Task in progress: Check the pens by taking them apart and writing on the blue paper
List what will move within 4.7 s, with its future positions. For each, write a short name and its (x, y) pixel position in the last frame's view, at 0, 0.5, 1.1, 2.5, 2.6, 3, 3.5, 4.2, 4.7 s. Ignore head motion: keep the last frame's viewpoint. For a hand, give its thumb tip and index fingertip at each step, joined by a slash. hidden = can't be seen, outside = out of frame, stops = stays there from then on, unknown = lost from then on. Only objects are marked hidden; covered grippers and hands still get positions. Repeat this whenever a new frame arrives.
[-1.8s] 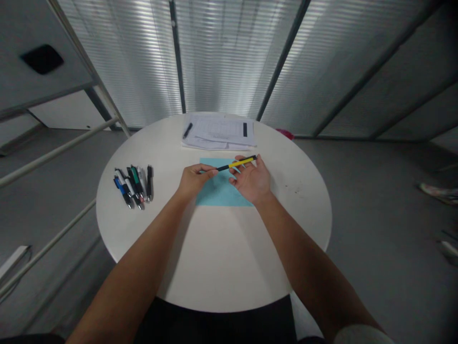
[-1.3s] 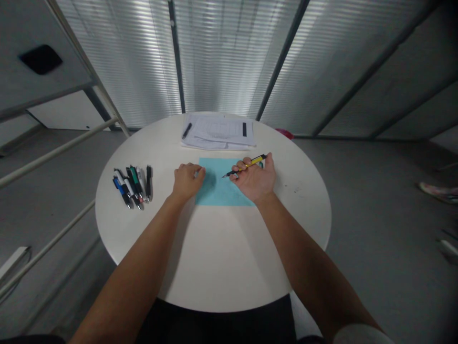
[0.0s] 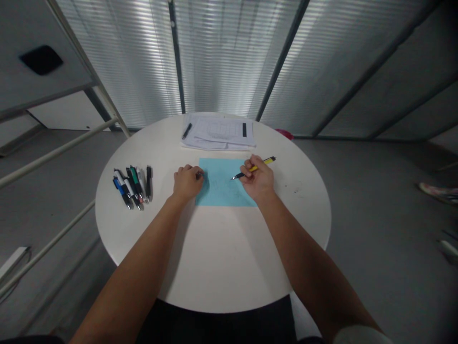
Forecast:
yellow pen with black grip: (253, 168) (248, 166) (238, 170) (244, 167) (246, 168) (246, 172) (246, 173) (255, 173) (260, 173)
right hand: (262, 149)/(254, 164) (232, 164)/(233, 166) (228, 173)/(226, 180) (243, 169)/(246, 152) (244, 170)/(248, 151) (242, 162)/(247, 151) (242, 166)/(247, 151) (256, 173)/(255, 162) (264, 172)/(260, 167)

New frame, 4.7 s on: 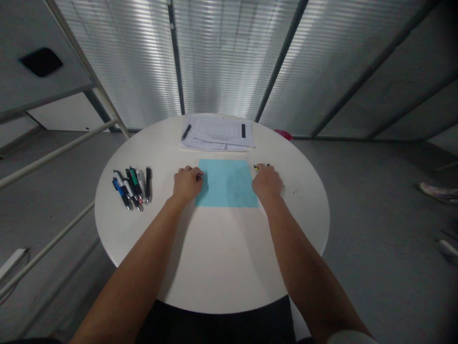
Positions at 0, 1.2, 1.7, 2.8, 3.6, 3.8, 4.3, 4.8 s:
yellow pen with black grip: (258, 174) hidden hidden (267, 178) stops
slim black pen: (148, 183) (148, 183) (148, 183) (148, 183) (155, 187) (157, 186) (165, 184) (197, 180)
left hand: (199, 178)/(202, 175) (198, 178)/(201, 175) (198, 178)/(201, 175) (176, 170)/(167, 162) (174, 173)/(172, 167) (169, 174)/(170, 166) (174, 172)/(173, 168) (212, 175)/(216, 170)
right hand: (262, 173)/(259, 168) (266, 177)/(263, 167) (268, 176)/(264, 166) (234, 179)/(226, 177) (233, 179)/(226, 176) (233, 179)/(226, 176) (233, 179)/(225, 176) (229, 173)/(226, 174)

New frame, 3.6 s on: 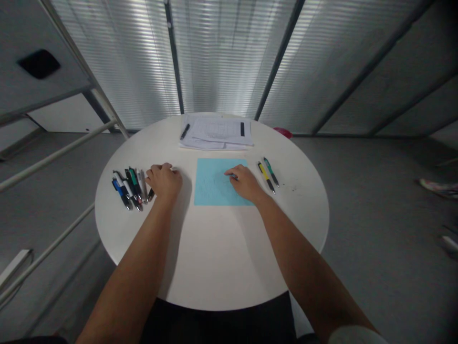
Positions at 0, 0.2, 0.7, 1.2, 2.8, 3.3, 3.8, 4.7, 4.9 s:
slim black pen: (154, 186) (156, 185) (164, 183) (196, 179) (220, 167) (221, 165) (221, 163) (218, 163) (217, 164)
left hand: (173, 172)/(171, 167) (168, 174)/(169, 166) (173, 172)/(172, 167) (211, 173)/(215, 169) (208, 168)/(207, 166) (199, 163)/(202, 165) (200, 164)/(199, 161) stops
right hand: (232, 177)/(225, 175) (232, 177)/(225, 175) (232, 177)/(224, 175) (228, 171)/(224, 173) (240, 160)/(239, 171) (241, 158)/(241, 171) (240, 159)/(241, 173) (236, 159)/(240, 171) (236, 160)/(238, 171)

